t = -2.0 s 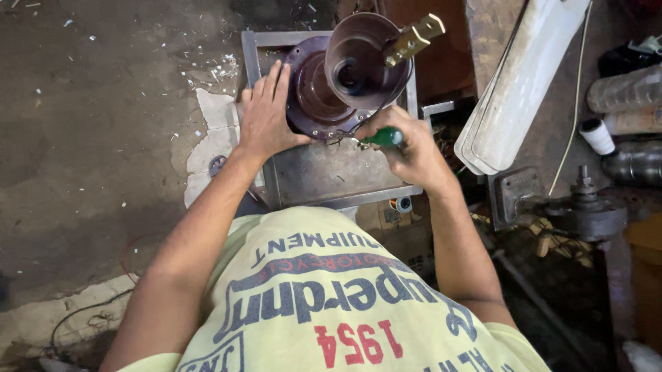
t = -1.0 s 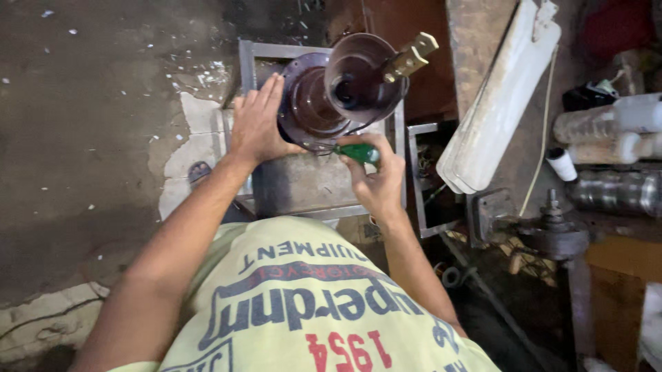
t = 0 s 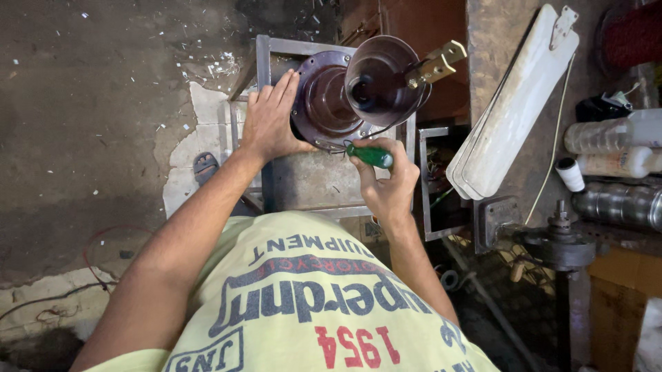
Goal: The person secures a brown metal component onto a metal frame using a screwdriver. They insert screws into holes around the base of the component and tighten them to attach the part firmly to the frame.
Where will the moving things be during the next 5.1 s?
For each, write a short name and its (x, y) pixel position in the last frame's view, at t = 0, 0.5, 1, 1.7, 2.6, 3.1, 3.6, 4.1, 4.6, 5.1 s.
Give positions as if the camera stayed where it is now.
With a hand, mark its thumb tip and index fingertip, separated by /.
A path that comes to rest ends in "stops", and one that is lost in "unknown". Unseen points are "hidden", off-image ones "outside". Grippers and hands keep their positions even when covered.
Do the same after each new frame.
brown ceiling fan motor assembly: (346, 95) (346, 95) (345, 95) (343, 95) (336, 98) (334, 102) (336, 102) (344, 100) stops
green-handled screwdriver: (362, 154) (360, 153) (355, 150) (360, 146) (329, 184) stops
small metal screw: hidden hidden hidden hidden hidden hidden hidden (376, 147) (332, 180) (334, 182)
right hand: (354, 157)/(367, 143) (353, 154)/(375, 136) (351, 154)/(368, 132) (350, 144)/(377, 131) (328, 195)/(336, 187) (378, 156)/(377, 149) (374, 167)/(376, 157) (375, 142)/(377, 143) (331, 180)/(333, 179) (335, 182)/(338, 177)

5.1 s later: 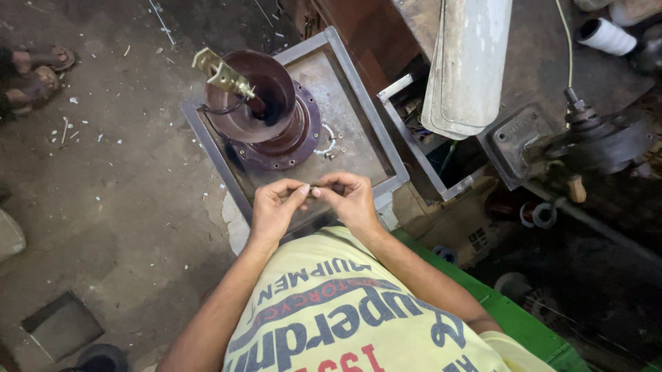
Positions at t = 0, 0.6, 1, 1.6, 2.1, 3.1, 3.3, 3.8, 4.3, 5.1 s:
small metal screw: (311, 189) (305, 215) (293, 164) (292, 162) stops
left hand: (310, 184)/(314, 184) (311, 210)/(314, 212) (294, 172)/(232, 116) (295, 167)/(234, 109) stops
right hand: (313, 189)/(314, 182) (303, 217)/(302, 210) (281, 159)/(283, 151) (286, 154)/(287, 148) (281, 156)/(291, 154) (279, 157)/(282, 154) (281, 160)/(277, 153) (279, 158)/(275, 149) (285, 160)/(277, 148) (284, 161)/(279, 151)

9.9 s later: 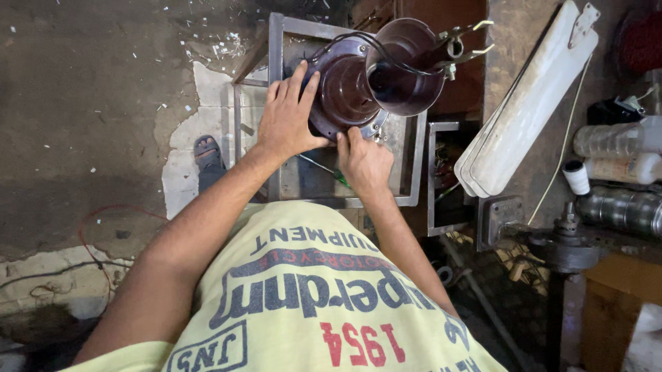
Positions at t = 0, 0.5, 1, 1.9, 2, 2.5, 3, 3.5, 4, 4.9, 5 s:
brown ceiling fan motor assembly: (362, 83) (361, 83) (352, 87) (349, 88) (349, 87) (350, 89) (351, 88) (353, 88) (353, 88) (356, 87) (362, 92)
left hand: (336, 142)/(323, 60) (335, 143)/(319, 63) (329, 143)/(313, 70) (324, 143)/(311, 70) (325, 142)/(312, 70) (327, 143)/(311, 69) (326, 142)/(316, 66) (330, 143)/(318, 66) (330, 143)/(317, 65) (328, 148)/(315, 69) (341, 148)/(321, 66)
right hand: (335, 128)/(348, 133) (338, 130)/(348, 134) (336, 138)/(345, 138) (332, 136)/(342, 137) (331, 137)/(344, 140) (337, 140)/(343, 138) (337, 136)/(341, 135) (336, 140)/(342, 134) (337, 136)/(344, 140) (334, 142)/(346, 141) (336, 148)/(345, 136)

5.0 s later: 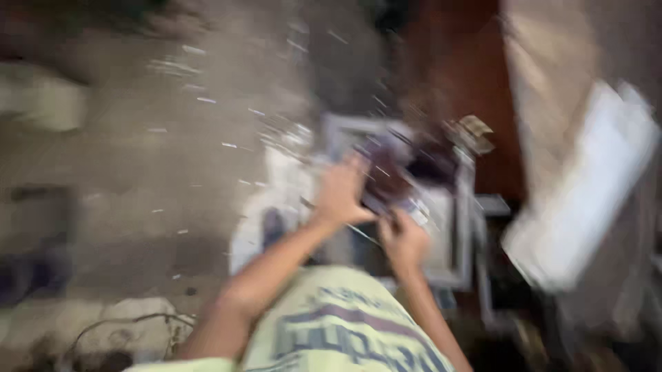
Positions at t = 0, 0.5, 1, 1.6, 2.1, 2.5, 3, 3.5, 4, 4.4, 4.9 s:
brown ceiling fan motor assembly: (403, 170) (399, 154) (391, 150) (396, 167) stops
small metal screw: hidden hidden hidden hidden hidden (423, 213) (376, 245) (374, 240) (371, 241) (376, 243) (406, 216)
left hand: (385, 217)/(369, 151) (376, 199)/(373, 146) (370, 176)/(375, 143) (378, 213)/(361, 166) (378, 212)/(362, 163) (379, 210)/(363, 167) (375, 241)/(376, 236) (375, 237)/(376, 233) (371, 237)/(373, 233) (377, 241)/(379, 231) (379, 218)/(376, 194)

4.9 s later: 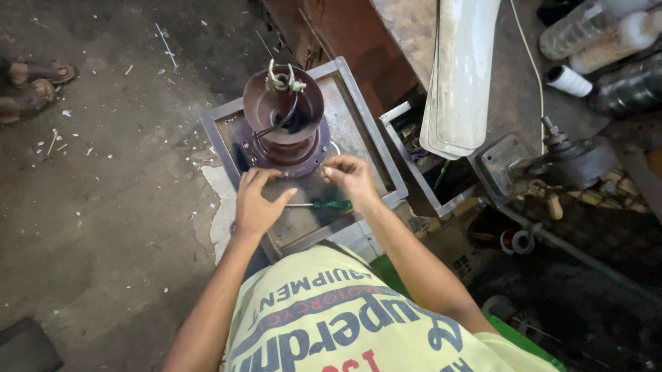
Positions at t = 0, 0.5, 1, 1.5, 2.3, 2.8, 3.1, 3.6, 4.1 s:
small metal screw: (322, 168) (318, 160) (318, 160) (313, 158) stops
left hand: (299, 185)/(282, 163) (298, 178)/(261, 137) stops
right hand: (314, 160)/(312, 154) (307, 154)/(304, 148) (306, 152)/(304, 149) (312, 153)/(307, 148) (299, 153)/(316, 154) (303, 159)/(316, 153) (302, 158)/(313, 150) (304, 156)/(313, 151) (301, 162)/(312, 149)

